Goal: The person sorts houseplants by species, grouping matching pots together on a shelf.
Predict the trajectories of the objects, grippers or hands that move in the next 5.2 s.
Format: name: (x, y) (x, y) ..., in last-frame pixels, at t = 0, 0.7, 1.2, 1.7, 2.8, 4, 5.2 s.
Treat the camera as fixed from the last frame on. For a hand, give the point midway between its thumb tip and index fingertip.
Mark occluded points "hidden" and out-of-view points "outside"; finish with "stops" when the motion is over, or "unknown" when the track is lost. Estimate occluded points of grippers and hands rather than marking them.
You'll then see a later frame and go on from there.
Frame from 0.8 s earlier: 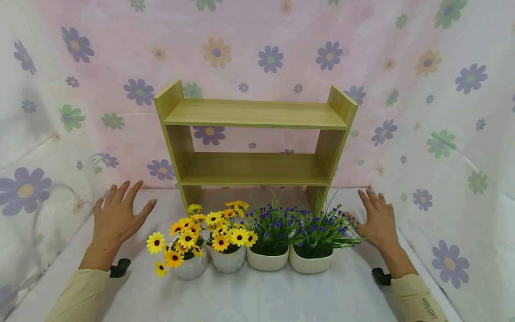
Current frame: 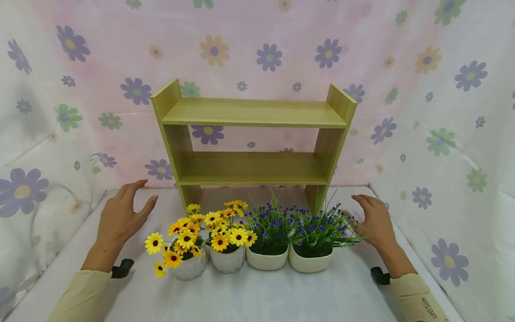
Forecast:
purple flowers in cream oval pot: (311, 247) (311, 247) (311, 247) (311, 247) (321, 236) (341, 131) (322, 84)
left hand: (146, 190) (167, 186) (182, 183) stops
right hand: (352, 209) (342, 217) (329, 225) (325, 242) (328, 240) (351, 138) (333, 94)

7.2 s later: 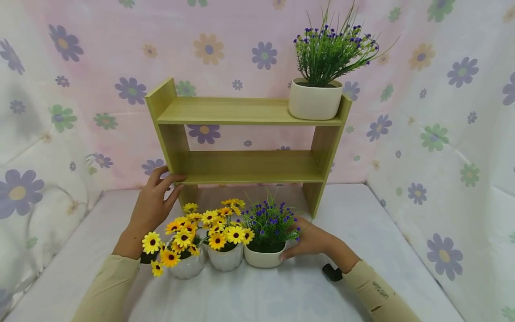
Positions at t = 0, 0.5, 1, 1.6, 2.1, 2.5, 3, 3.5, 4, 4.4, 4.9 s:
purple flowers in cream oval pot: (265, 242) (267, 237) (278, 205) (276, 155) (262, 100) (250, 84) (248, 80) stops
right hand: (273, 244) (278, 240) (285, 206) (288, 161) (281, 112) (262, 96) (258, 89) (264, 112) (259, 179) (246, 220) (227, 243)

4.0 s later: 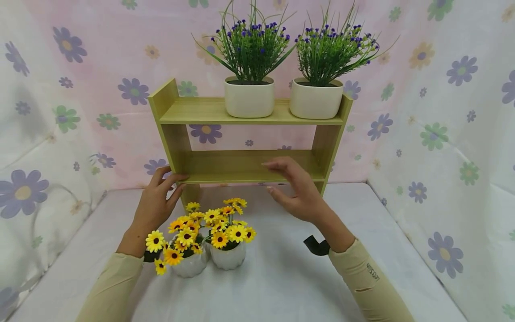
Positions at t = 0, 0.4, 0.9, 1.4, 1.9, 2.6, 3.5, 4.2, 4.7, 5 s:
yellow daisies in white ribbed pot: (228, 241) (228, 241) (228, 241) (228, 240) (241, 220) (276, 179) (299, 155) stops
right hand: (262, 178) (248, 219) (230, 241) (227, 241) (241, 215) (279, 182) (300, 159) (299, 165) (223, 225) (204, 250)

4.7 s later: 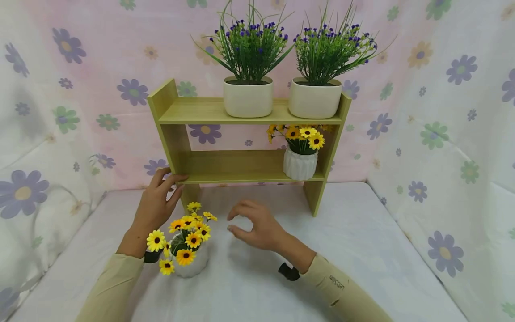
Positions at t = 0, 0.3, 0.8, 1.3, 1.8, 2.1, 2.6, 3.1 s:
yellow daisies in white ribbed pot: (187, 247) (187, 247) (185, 248) (191, 249) (205, 225) (216, 197) (235, 167) (241, 154)
right hand: (223, 224) (204, 250) (188, 247) (194, 248) (206, 226) (217, 205) (239, 172) (241, 152)

